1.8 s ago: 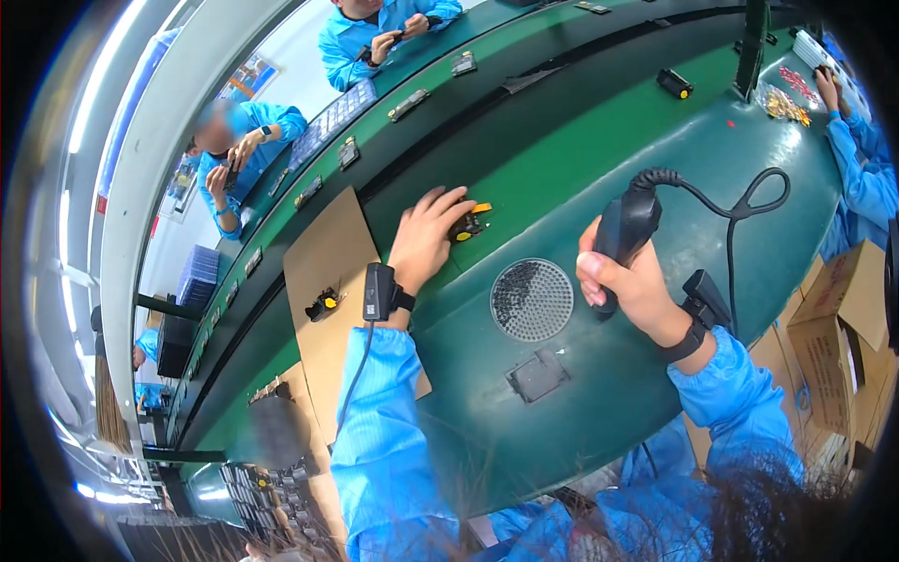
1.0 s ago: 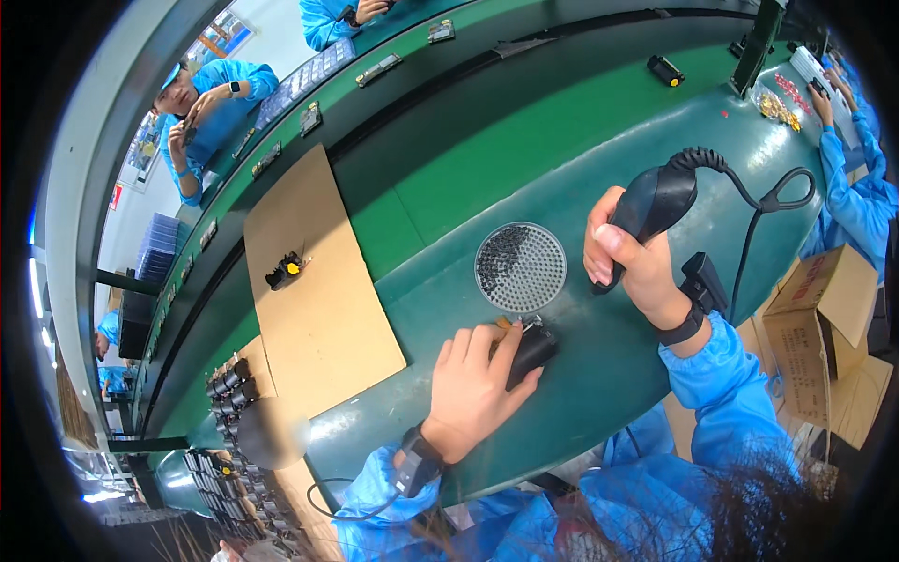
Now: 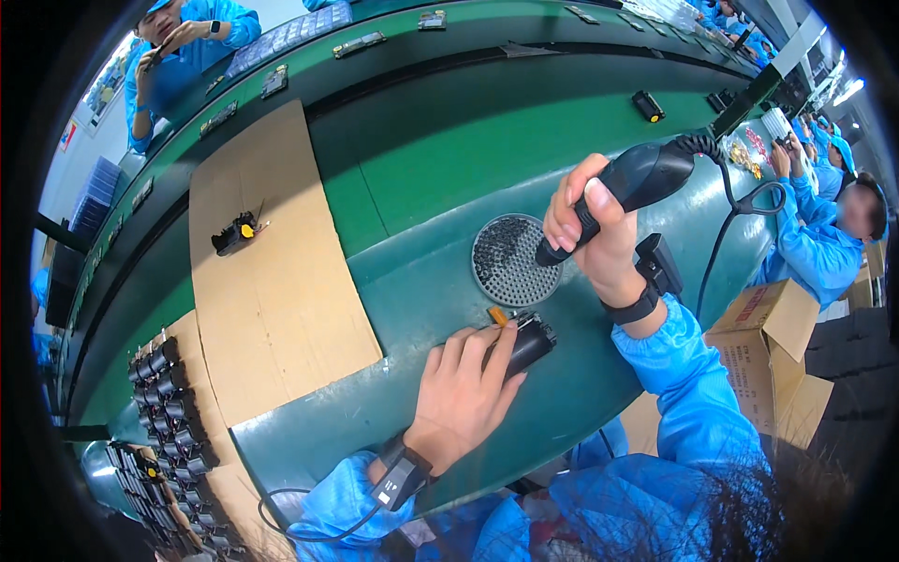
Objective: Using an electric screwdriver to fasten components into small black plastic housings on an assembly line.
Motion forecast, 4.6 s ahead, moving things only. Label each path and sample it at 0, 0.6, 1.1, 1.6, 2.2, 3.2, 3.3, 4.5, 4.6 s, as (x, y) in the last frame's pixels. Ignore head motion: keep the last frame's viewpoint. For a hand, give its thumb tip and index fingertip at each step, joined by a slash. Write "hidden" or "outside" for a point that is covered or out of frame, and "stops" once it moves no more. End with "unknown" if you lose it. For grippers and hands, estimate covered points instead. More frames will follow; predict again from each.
black corded electric screwdriver: (627, 190) (628, 193) (639, 276) (629, 287) (640, 263) (613, 198) stops
right hand: (586, 185)/(579, 198) (598, 189)/(585, 196) (643, 301)/(594, 278) (575, 324)/(569, 296) (651, 271)/(604, 255) (576, 192)/(569, 200) (571, 193)/(567, 202) (591, 183)/(576, 196) (589, 183)/(576, 197)

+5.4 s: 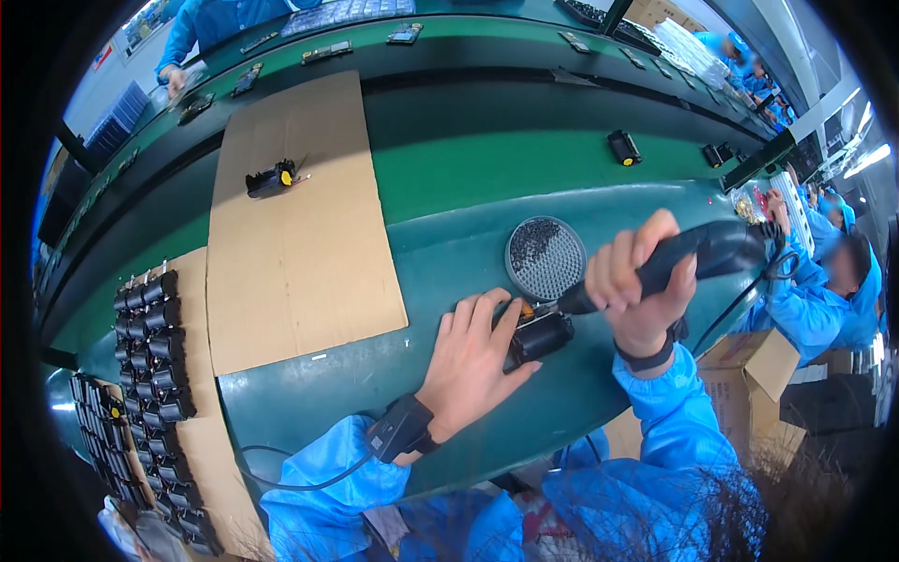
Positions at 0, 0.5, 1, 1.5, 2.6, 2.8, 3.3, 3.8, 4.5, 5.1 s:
black corded electric screwdriver: (667, 264) (648, 289) (641, 291) (632, 300) (674, 242) (667, 241) (655, 241) (663, 239) stops
black plastic housing with yellow wheel: (538, 336) (536, 338) (536, 338) hidden (372, 369) (353, 382) (192, 454) hidden hidden hidden
black plastic housing with yellow wheel: (271, 178) (271, 178) (271, 178) (271, 178) (271, 178) (271, 178) (271, 178) (271, 178) (302, 222) (548, 336)
right hand: (703, 259)/(643, 255) (646, 313)/(597, 291) (615, 316)/(586, 295) (570, 324)/(572, 312) (669, 223)/(653, 233) (665, 221)/(652, 231) (658, 217)/(645, 230) (645, 227)/(637, 231) (632, 232)/(630, 235) (626, 237)/(627, 242)

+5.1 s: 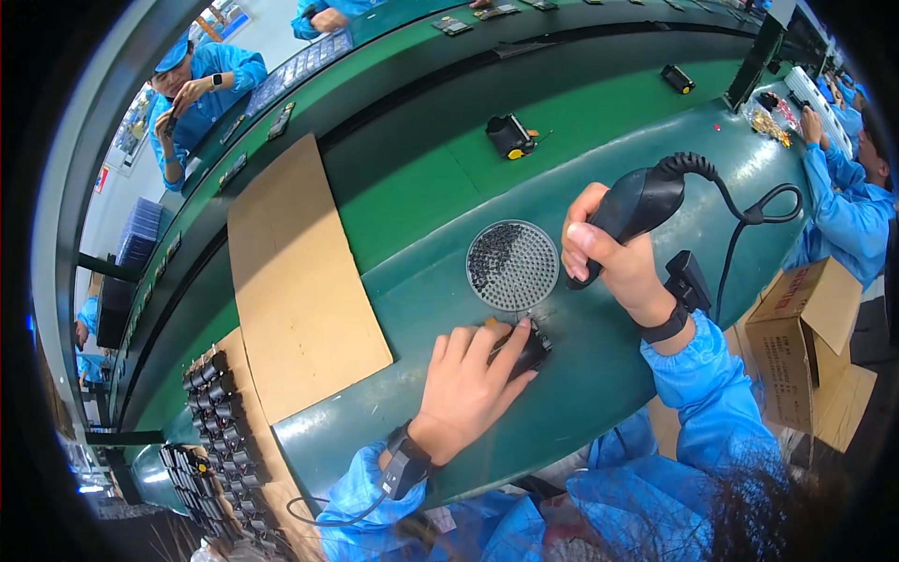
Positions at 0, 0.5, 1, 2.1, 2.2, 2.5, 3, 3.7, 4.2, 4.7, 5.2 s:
black corded electric screwdriver: (628, 215) (636, 211) (596, 183) (610, 286) (606, 292) (589, 301) (594, 303) (600, 246) (596, 182) (593, 183) (616, 185)
right hand: (569, 229)/(579, 230) (581, 223)/(587, 218) (546, 181)/(547, 187) (614, 305)/(578, 284) (607, 312)/(573, 288) (571, 332)/(553, 300) (540, 337)/(550, 312) (560, 257)/(564, 250) (551, 178)/(556, 183) (550, 179)/(554, 183) (590, 166)/(582, 177)

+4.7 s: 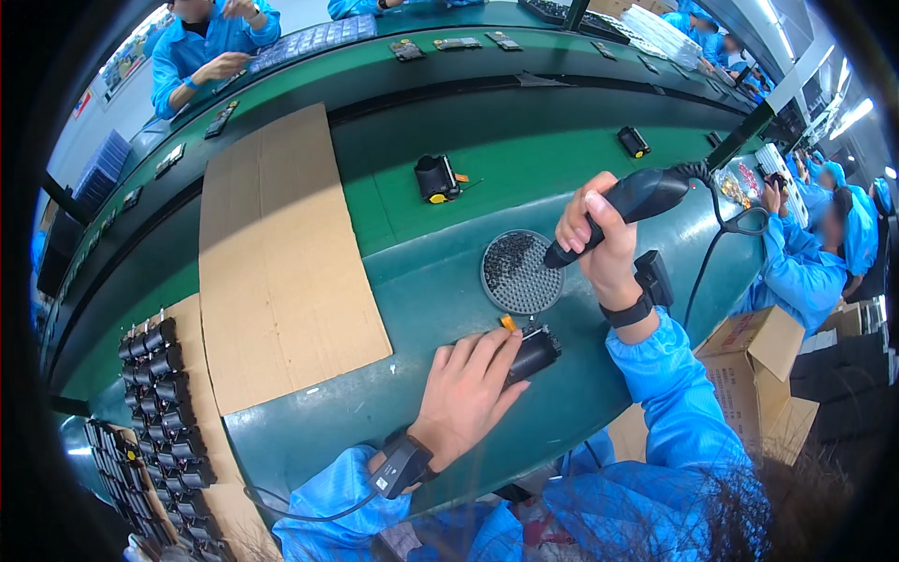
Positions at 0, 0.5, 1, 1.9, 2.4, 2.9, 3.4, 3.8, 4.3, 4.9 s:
black corded electric screwdriver: (624, 208) (648, 211) (632, 303) (606, 309) (653, 259) (664, 254) (655, 255) (665, 254) (636, 248) (633, 245)
black plastic housing with yellow wheel: (528, 354) (528, 354) (524, 355) (516, 359) (522, 354) (415, 408) (231, 520) (210, 494) hidden hidden
black plastic housing with yellow wheel: (437, 178) (437, 178) (437, 178) (437, 178) (437, 178) (437, 178) (437, 178) (437, 178) (437, 178) (393, 211)
right hand: (590, 198)/(589, 203) (632, 193)/(620, 201) (609, 328)/(583, 309) (531, 342)/(549, 334) (662, 246)/(629, 260) (688, 219)/(669, 238) (675, 221)/(663, 239) (682, 223)/(668, 240) (599, 255)/(603, 256) (595, 255)/(602, 258)

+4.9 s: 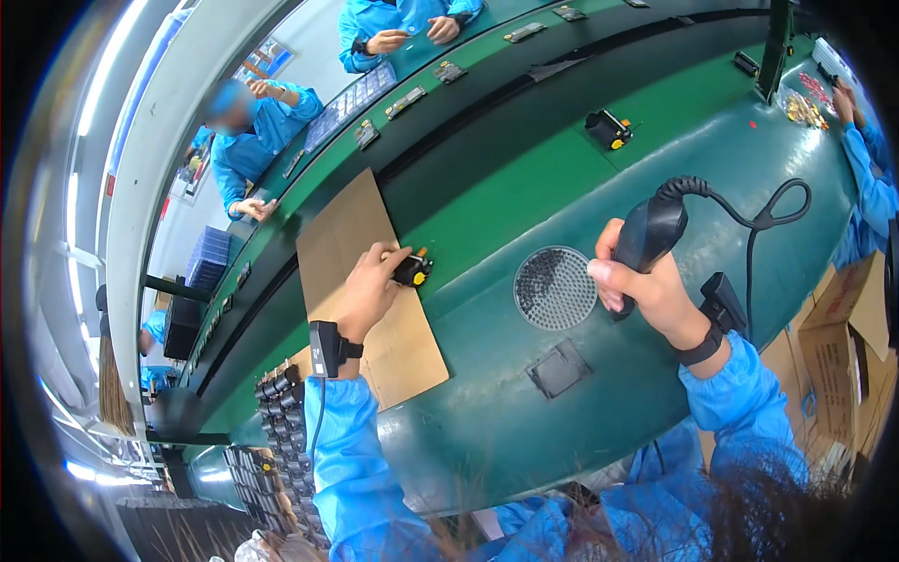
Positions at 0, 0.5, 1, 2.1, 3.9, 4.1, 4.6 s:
black corded electric screwdriver: (643, 244) (650, 237) (656, 241) (622, 209) (583, 326) (631, 259) (636, 214)
black plastic housing with yellow wheel: (412, 270) (511, 347) (552, 371) (539, 368) (531, 377) stops
left hand: (390, 286)/(409, 253) (515, 387)/(485, 341) (560, 400)/(543, 359) stops
right hand: (596, 269)/(610, 268) (595, 263)/(608, 262) (622, 254)/(612, 252) (583, 211)/(587, 223) (532, 355)/(550, 337) (597, 265)/(598, 259) (595, 215)/(601, 214)

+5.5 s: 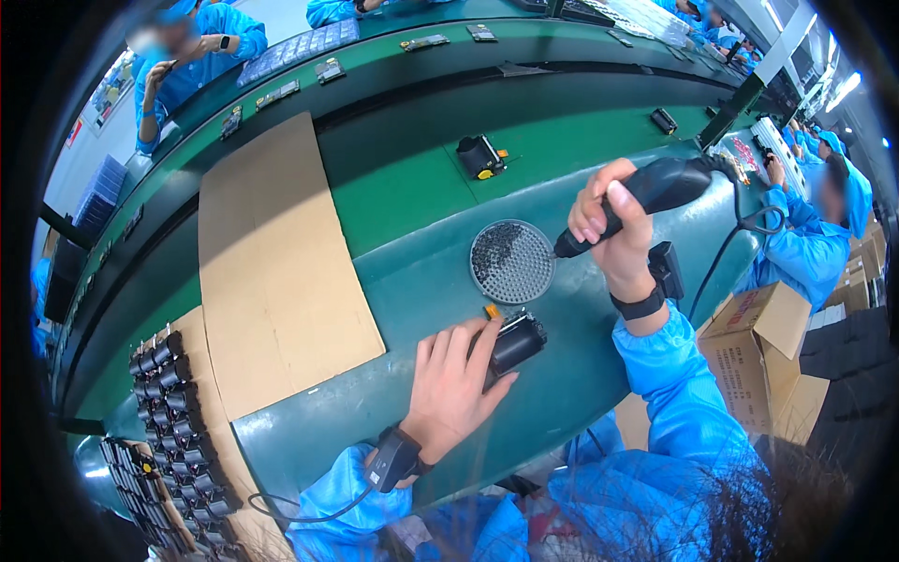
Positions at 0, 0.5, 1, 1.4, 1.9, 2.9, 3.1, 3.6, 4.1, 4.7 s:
black corded electric screwdriver: (638, 198) (600, 296) (580, 303) (580, 294) (649, 232) (638, 250) (638, 250) (617, 243) (614, 224) (614, 220)
black plastic housing with yellow wheel: (514, 343) (507, 347) (503, 347) (503, 348) (492, 355) (253, 540) (238, 525) hidden hidden hidden
black plastic housing with yellow wheel: (479, 157) (479, 157) (479, 157) (479, 157) (479, 157) (479, 157) (479, 157) (479, 157) (411, 195) (523, 338)
left hand: (507, 377)/(496, 322) (507, 374)/(488, 321) (507, 372)/(488, 324) (509, 372)/(488, 325) (492, 384)/(473, 335) (270, 540)/(223, 529) (253, 525)/(206, 511) (347, 283)/(339, 228) (375, 228)/(380, 184) (504, 373)/(494, 324)
right hand: (609, 187)/(600, 191) (560, 326)/(545, 299) (518, 337)/(523, 314) (504, 336)/(521, 323) (669, 213)/(635, 220) (615, 250)/(605, 246) (611, 252)/(605, 245) (633, 271)/(580, 226) (610, 246)/(572, 223) (614, 244)/(568, 219)

